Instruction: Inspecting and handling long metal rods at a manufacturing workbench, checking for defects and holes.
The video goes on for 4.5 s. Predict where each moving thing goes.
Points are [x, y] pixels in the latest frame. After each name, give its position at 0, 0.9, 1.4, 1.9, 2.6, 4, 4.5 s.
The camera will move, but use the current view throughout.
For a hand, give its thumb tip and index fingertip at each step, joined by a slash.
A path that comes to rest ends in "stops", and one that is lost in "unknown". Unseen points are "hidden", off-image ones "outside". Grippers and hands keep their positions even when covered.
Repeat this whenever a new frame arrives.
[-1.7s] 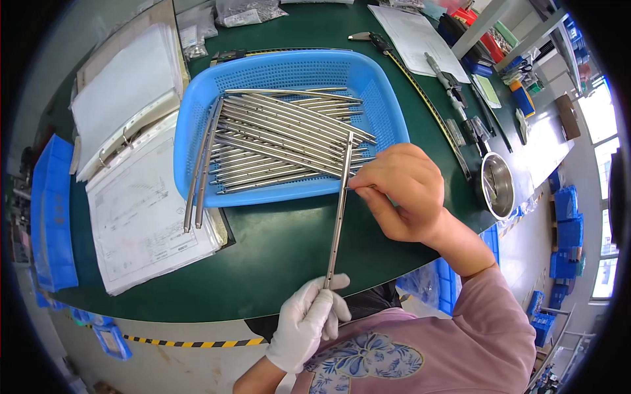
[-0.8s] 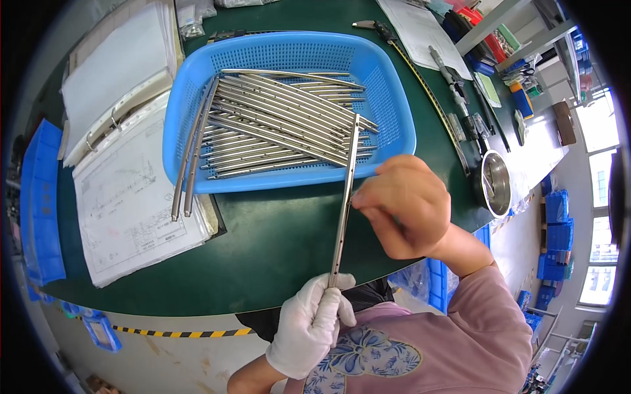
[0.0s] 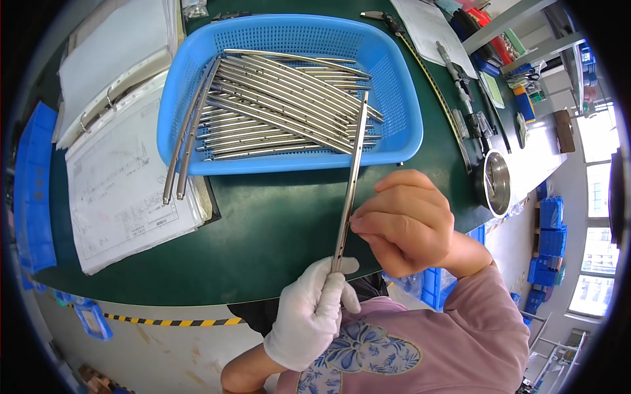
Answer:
long steel rod with holes: [353, 179] [356, 174] [358, 174] [369, 173] [370, 175] [373, 164] [374, 164]
thin metal gauge pin: [352, 222] [350, 247] [364, 232] [375, 233] [371, 268] [379, 222] [378, 203]
left hand: [334, 273]/[351, 268] [341, 267]/[355, 257] [346, 267]/[354, 251] [352, 265]/[354, 242] [370, 279]/[365, 233] [361, 257]/[362, 233] [361, 255]/[363, 238]
right hand: [369, 227]/[363, 222] [365, 246]/[359, 240] [377, 232]/[374, 224] [386, 235]/[385, 227] [384, 267]/[382, 257] [392, 228]/[389, 221] [393, 209]/[389, 201]

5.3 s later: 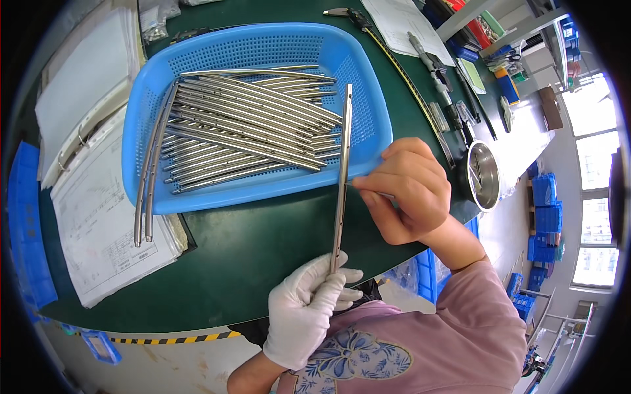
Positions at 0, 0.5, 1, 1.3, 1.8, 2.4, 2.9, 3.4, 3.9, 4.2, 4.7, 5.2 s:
long steel rod with holes: [343, 179] [341, 180] [340, 182] [235, 173] [143, 130] [148, 153] stops
long steel rod with holes: [259, 71] [259, 71] [259, 71] [259, 71] [259, 71] [261, 82] [227, 68] [248, 170] [296, 209] [291, 230] [297, 217] [300, 208]
thin metal gauge pin: [352, 183] [373, 154] [366, 161] [406, 134] hidden hidden [405, 118] hidden hidden hidden [293, 129] [287, 152]
left hand: [337, 274]/[339, 257] [336, 273]/[338, 258] [336, 272]/[336, 256] [219, 293]/[227, 266] [110, 190]/[114, 187] [309, 121]/[314, 113] [245, 74]/[241, 68] [271, 160]/[284, 181] [311, 236]/[325, 242] [313, 301]/[318, 277] [316, 310]/[333, 274] [322, 306]/[340, 278]
right hand: [365, 189]/[363, 181] [370, 153]/[370, 153] [366, 154]/[360, 150] [397, 135]/[393, 128] [430, 127]/[412, 107] [419, 135]/[417, 130] [411, 122]/[414, 118] [405, 147]/[404, 141] [219, 118]/[226, 121] [230, 85]/[236, 88] [301, 105]/[299, 94] [296, 141]/[297, 132]

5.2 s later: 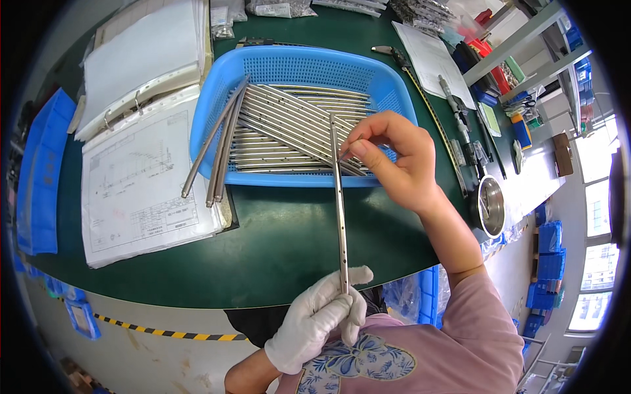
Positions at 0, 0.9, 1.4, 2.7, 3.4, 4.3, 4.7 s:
long steel rod with holes: [340, 207] [340, 206] [339, 208] [343, 200] [342, 195] [342, 192] [340, 190]
thin metal gauge pin: [344, 155] [346, 157] [341, 156] [355, 217] [355, 219] [355, 237] [358, 271]
left hand: [348, 295]/[365, 274] [352, 291]/[367, 280] [349, 294]/[367, 282] [352, 290]/[369, 279] [353, 285]/[370, 274] [353, 277]/[370, 267] [351, 277]/[368, 266]
right hand: [353, 147]/[354, 140] [355, 151]/[358, 145] [353, 153]/[355, 151] [366, 212]/[368, 210] [366, 218]/[364, 213] [370, 239]/[364, 230] [368, 268]/[365, 260]

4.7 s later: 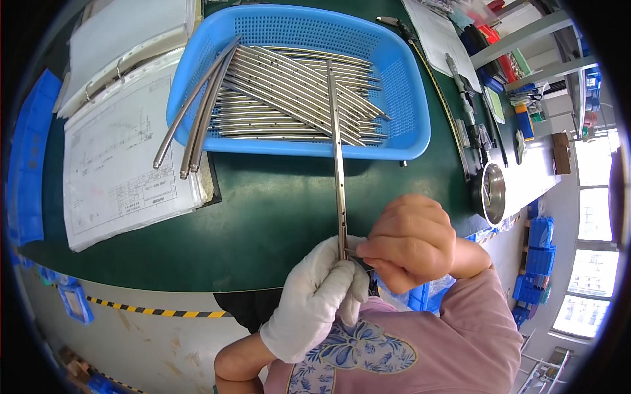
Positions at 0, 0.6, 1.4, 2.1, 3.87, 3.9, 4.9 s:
long steel rod with holes: [338, 163] [340, 164] [345, 159] [349, 159] stops
thin metal gauge pin: [356, 256] [361, 248] [368, 243] [369, 242] [367, 184] [368, 185] [360, 146]
left hand: [347, 261]/[366, 249] [345, 260]/[364, 234] [365, 262]/[364, 229] [370, 260]/[366, 230] [370, 258]/[366, 235] stops
right hand: [367, 253]/[364, 244] [376, 248]/[373, 240] [381, 244]/[381, 236] [385, 245]/[379, 237] [379, 184]/[380, 178] [378, 185]/[379, 179] [377, 145]/[378, 143]

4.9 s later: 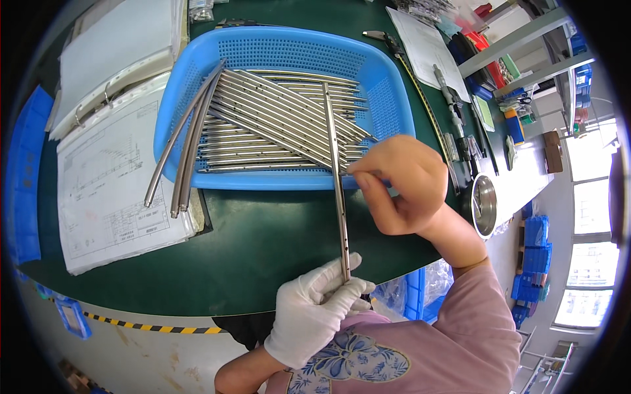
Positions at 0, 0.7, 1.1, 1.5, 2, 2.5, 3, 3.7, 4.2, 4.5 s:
long steel rod with holes: [338, 183] [337, 186] [336, 186] [207, 158] [186, 132] stops
long steel rod with holes: hidden hidden hidden hidden hidden [281, 106] [298, 123] [324, 199] [328, 200] [329, 198]
thin metal gauge pin: [346, 174] [347, 135] [356, 130] [436, 93] [454, 73] [476, 62] [446, 68] [350, 165] [350, 143] [340, 161]
left hand: [358, 283]/[354, 259] [355, 285]/[352, 261] [354, 283]/[351, 259] [214, 258]/[223, 237] [145, 143]/[133, 132] [254, 97]/[256, 87] [248, 137]/[242, 128] [310, 272]/[330, 262] [313, 272]/[337, 263] [315, 270]/[341, 262]
right hand: [363, 172]/[363, 172] [359, 134]/[363, 135] [358, 133]/[358, 135] [442, 91]/[428, 87] [463, 75]/[459, 71] [476, 62]/[477, 64] [441, 73]/[445, 78] [369, 162]/[362, 159] [358, 149]/[360, 138] [352, 159]/[352, 150]

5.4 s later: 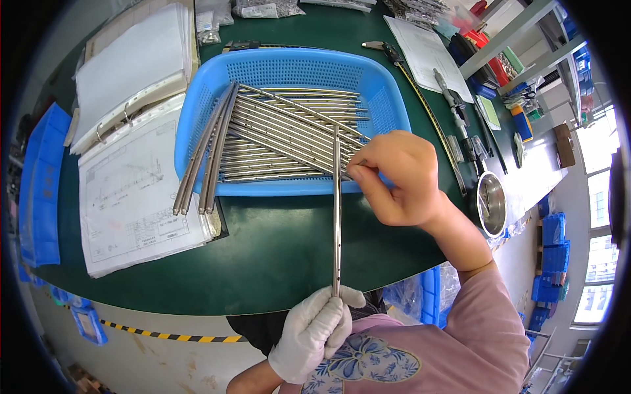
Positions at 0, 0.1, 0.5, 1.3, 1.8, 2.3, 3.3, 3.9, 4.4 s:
long steel rod with holes: [337, 212] [336, 212] [336, 208] [339, 202] [340, 199] [340, 197] [350, 200] [353, 201] [353, 206]
thin metal gauge pin: [346, 172] [346, 171] [351, 194] [351, 223] [347, 227] [356, 251] [364, 241] [356, 239] [366, 268]
left hand: [336, 299]/[358, 301] [335, 297]/[357, 303] [329, 292]/[348, 304] [334, 285]/[353, 297] [338, 282]/[359, 292] [339, 278]/[359, 291] [360, 274]/[352, 250] [358, 280]/[351, 245] [351, 289]/[347, 247]
right hand: [357, 168]/[361, 168] [355, 167]/[359, 167] [357, 192]/[363, 192] [359, 221]/[361, 220] [357, 225]/[358, 223] [361, 251]/[358, 249] [370, 240]/[371, 236] [365, 240]/[365, 234] [366, 270]/[367, 262]

